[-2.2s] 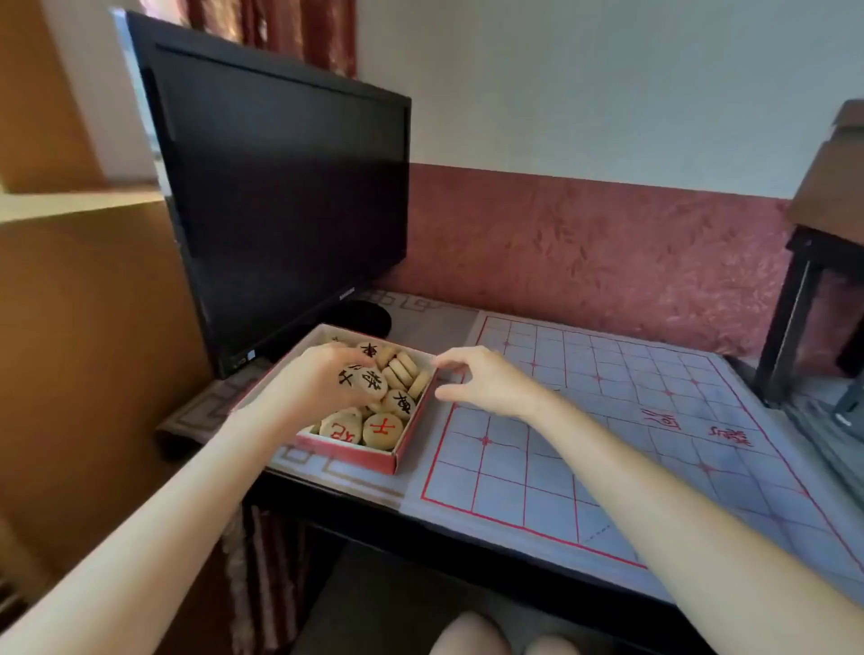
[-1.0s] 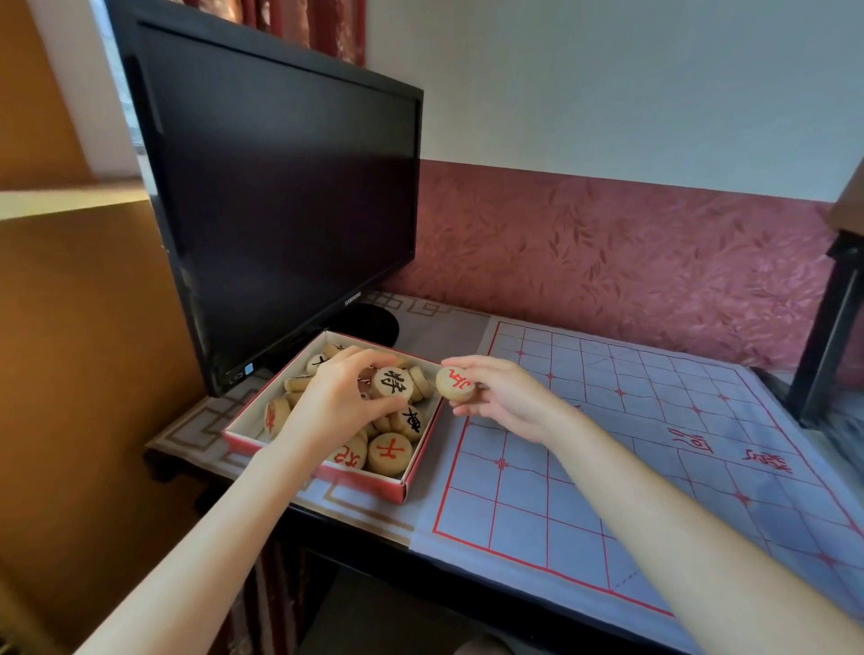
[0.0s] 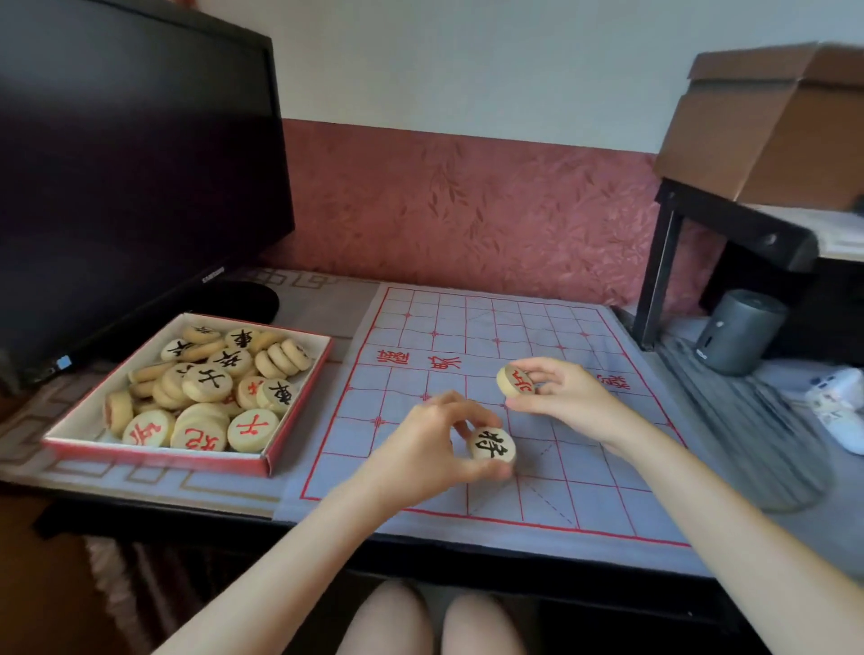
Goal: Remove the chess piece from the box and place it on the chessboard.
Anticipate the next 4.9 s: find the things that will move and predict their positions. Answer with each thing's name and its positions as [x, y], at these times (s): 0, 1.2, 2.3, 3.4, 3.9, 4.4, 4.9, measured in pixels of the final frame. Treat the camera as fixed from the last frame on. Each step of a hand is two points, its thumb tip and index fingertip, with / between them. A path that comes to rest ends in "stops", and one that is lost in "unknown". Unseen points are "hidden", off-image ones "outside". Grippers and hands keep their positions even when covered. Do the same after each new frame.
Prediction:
black general chess piece: [491, 447] [525, 511] stops
red soldier chess piece: [517, 382] [518, 339] [496, 334] stops
black advisor chess piece: [207, 382] [207, 382] hidden [236, 358] [353, 379] [503, 421] [586, 517]
black cannon chess piece: hidden hidden hidden [314, 335] [422, 369] [575, 416] [659, 438]
left hand: [512, 468]/[504, 428] [464, 364]/[468, 348] [291, 362]/[298, 339] [256, 374]/[242, 324] [366, 391]/[359, 351] [526, 438]/[522, 397] [621, 542]/[615, 483]
right hand: [502, 403]/[502, 367] [507, 356]/[514, 336] [359, 335]/[352, 316] [301, 357]/[301, 319] [413, 392]/[404, 348] [565, 438]/[554, 393] [642, 464]/[633, 412]

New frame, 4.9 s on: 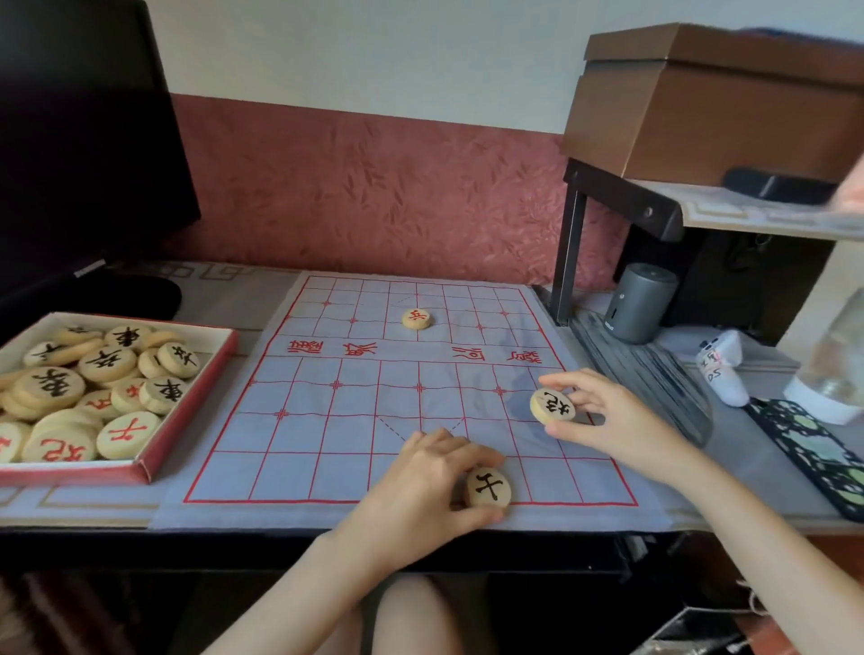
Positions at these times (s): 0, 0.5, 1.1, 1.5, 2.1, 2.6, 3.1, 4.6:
black chariot chess piece: [165, 393] [165, 393] [165, 393] [165, 393] [165, 393] [165, 388] [184, 354] [516, 406]
black soldier chess piece: [178, 358] [178, 358] [178, 358] [178, 358] [174, 355] [199, 332] [296, 335] [579, 388]
left hand: [512, 509]/[510, 453] [505, 465]/[500, 429] [418, 407]/[432, 385] [251, 379]/[263, 350] [163, 396]/[162, 368] [180, 390]/[171, 366] [200, 365]/[179, 334] [536, 421]/[521, 385]
right hand: [540, 433]/[533, 384] [553, 436]/[544, 389] [495, 402]/[487, 365] [354, 381]/[346, 350] [168, 362]/[181, 345] [180, 344]/[199, 319] [285, 353]/[289, 320] [577, 399]/[582, 367]

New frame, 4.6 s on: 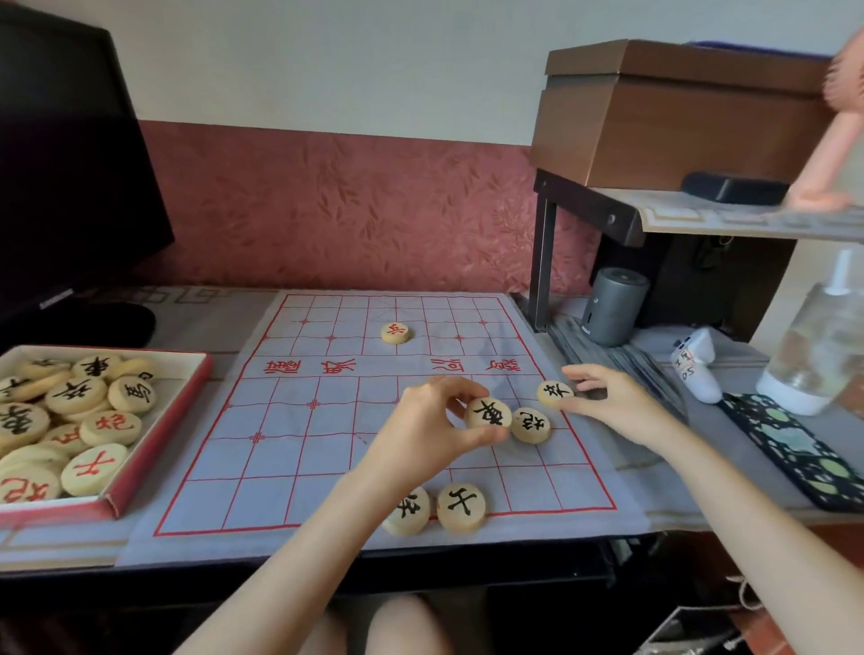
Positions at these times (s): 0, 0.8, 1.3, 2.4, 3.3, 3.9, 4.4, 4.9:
black chariot chess piece: [489, 416] [617, 498] [610, 504] stops
black elephant chess piece: [16, 423] hidden hidden [8, 423] [24, 397] [330, 420] [502, 481] [509, 503]
black horse chess piece: [132, 393] [132, 393] [132, 393] [132, 393] [142, 379] [429, 406] [567, 491] [565, 505]
left hand: [508, 429]/[493, 394] [644, 517]/[618, 462] [598, 468]/[570, 435] [16, 425]/[22, 385] [42, 411]/[14, 370] [346, 432]/[334, 396] [521, 502]/[509, 452] [537, 518]/[521, 470]
right hand: [553, 404]/[557, 372] [611, 416]/[601, 394] [580, 405]/[570, 384] [185, 399]/[180, 378] [117, 393]/[146, 357] [421, 431]/[412, 381] [562, 516]/[538, 466] [558, 530]/[538, 472]

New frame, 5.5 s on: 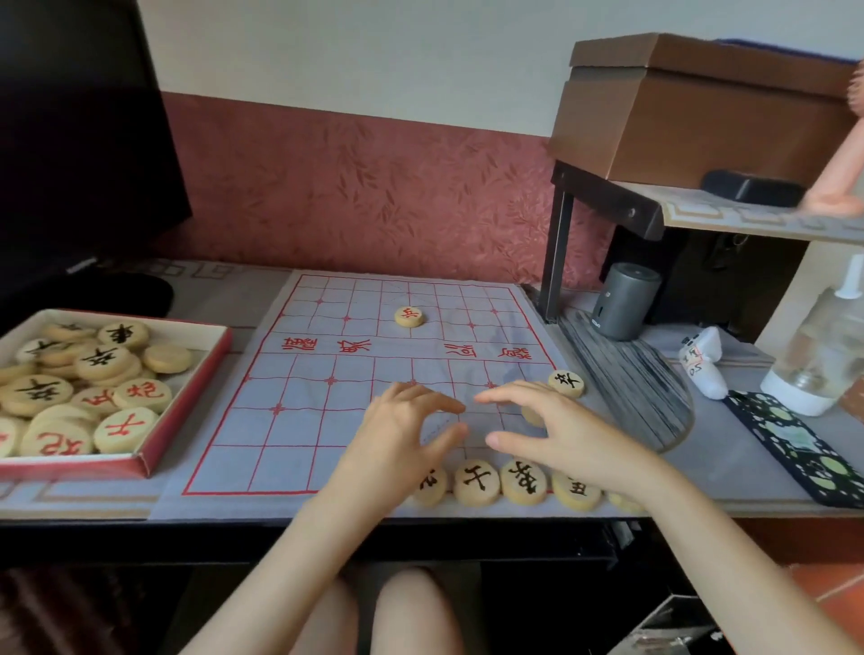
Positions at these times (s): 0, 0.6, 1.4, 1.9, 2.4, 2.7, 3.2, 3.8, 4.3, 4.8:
black soldier chess piece: [103, 361] [103, 361] [106, 359] [108, 362] [133, 350] [168, 378] [178, 402] [291, 369] [332, 376] [331, 373]
black horse chess piece: [167, 358] [167, 358] [174, 353] [187, 356] [214, 340] [264, 369] [255, 484] stops
left hand: [473, 424]/[469, 401] [90, 363]/[88, 338] [120, 355]/[109, 320] [127, 363]/[110, 324] [152, 360]/[139, 319] [188, 391]/[180, 347] [198, 413]/[193, 367] [308, 374]/[301, 345] [344, 384]/[340, 350] [156, 357]/[160, 330]
right hand: [485, 437]/[468, 395] [218, 362]/[207, 345] [183, 330]/[169, 318] [172, 375]/[173, 337] [204, 361]/[194, 324] [249, 396]/[247, 350] [232, 517]/[235, 457] [343, 389]/[334, 373] [385, 387]/[376, 375] [280, 377]/[270, 361]

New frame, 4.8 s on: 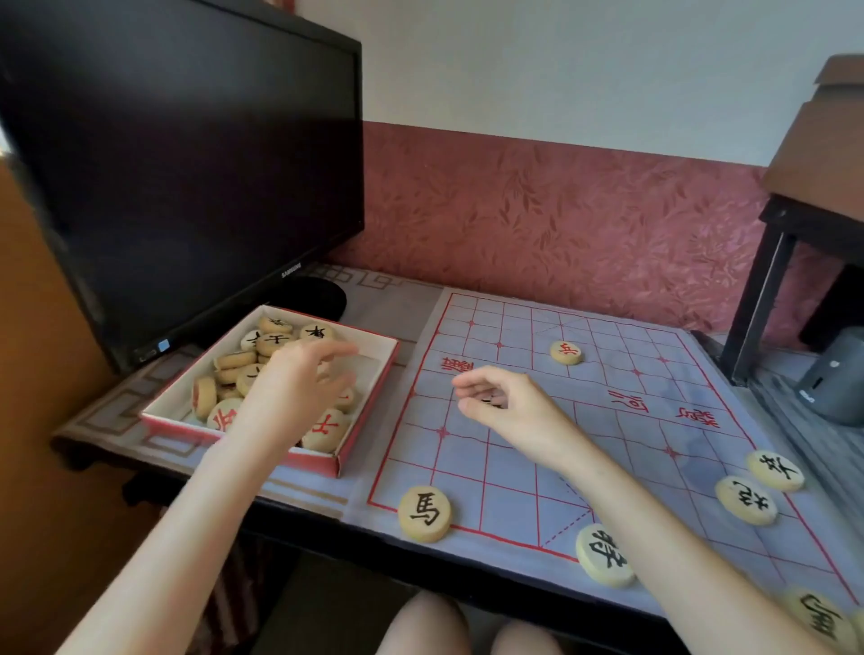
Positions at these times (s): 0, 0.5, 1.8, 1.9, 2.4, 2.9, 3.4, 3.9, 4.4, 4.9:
black soldier chess piece: [262, 381] [263, 382] [446, 417] [443, 418] [462, 382] [573, 413] [579, 420] stops
red cannon chess piece: [334, 392] [333, 391] [575, 400] [576, 399] [573, 399] [646, 397] [615, 385] [504, 320] [474, 318] [474, 317]
left hand: [356, 367]/[359, 341] [267, 396]/[269, 360] [463, 426]/[456, 394] [461, 428]/[454, 396] [479, 393]/[472, 357] [594, 423]/[586, 394] [579, 413]/[576, 377] [475, 350]/[479, 334] [438, 349]/[445, 332] [310, 347]/[318, 324]
right hand: [456, 403]/[447, 385] [330, 392]/[329, 366] [566, 410]/[566, 379] [569, 410]/[567, 378] [566, 412]/[564, 380] [637, 405]/[639, 375] [606, 392]/[606, 366] [493, 321]/[499, 311] [465, 317]/[472, 308] [362, 341]/[353, 324]

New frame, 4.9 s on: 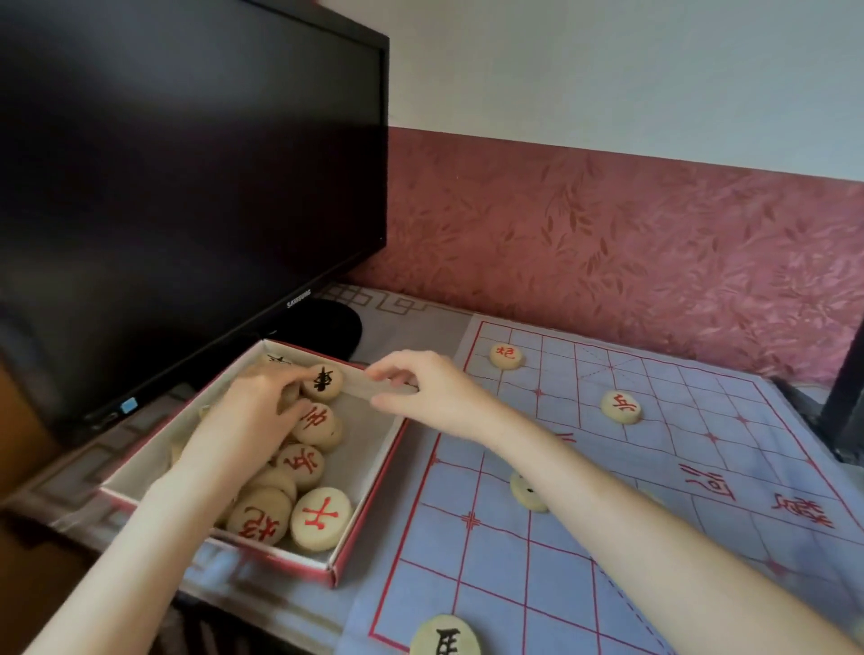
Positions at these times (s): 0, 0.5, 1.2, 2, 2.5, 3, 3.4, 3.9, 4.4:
black advisor chess piece: [277, 391] [277, 391] [478, 387] [551, 380] [568, 433] outside outside outside outside
red general chess piece: [315, 421] [318, 422] [548, 384] [613, 347] stops
left hand: [311, 398]/[322, 369] [299, 404]/[296, 365] [500, 402]/[498, 363] [580, 389]/[575, 357] [603, 451]/[602, 408] outside/[684, 653] outside/[659, 644] [443, 569]/[447, 514] [261, 521]/[274, 472]
right hand: [372, 396]/[364, 372] [302, 436]/[306, 394] [537, 394]/[537, 363] [605, 351]/[614, 336] [615, 366]/[609, 350] [650, 439]/[629, 415] [644, 480]/[623, 450] [484, 496]/[464, 456] [307, 537]/[306, 474]

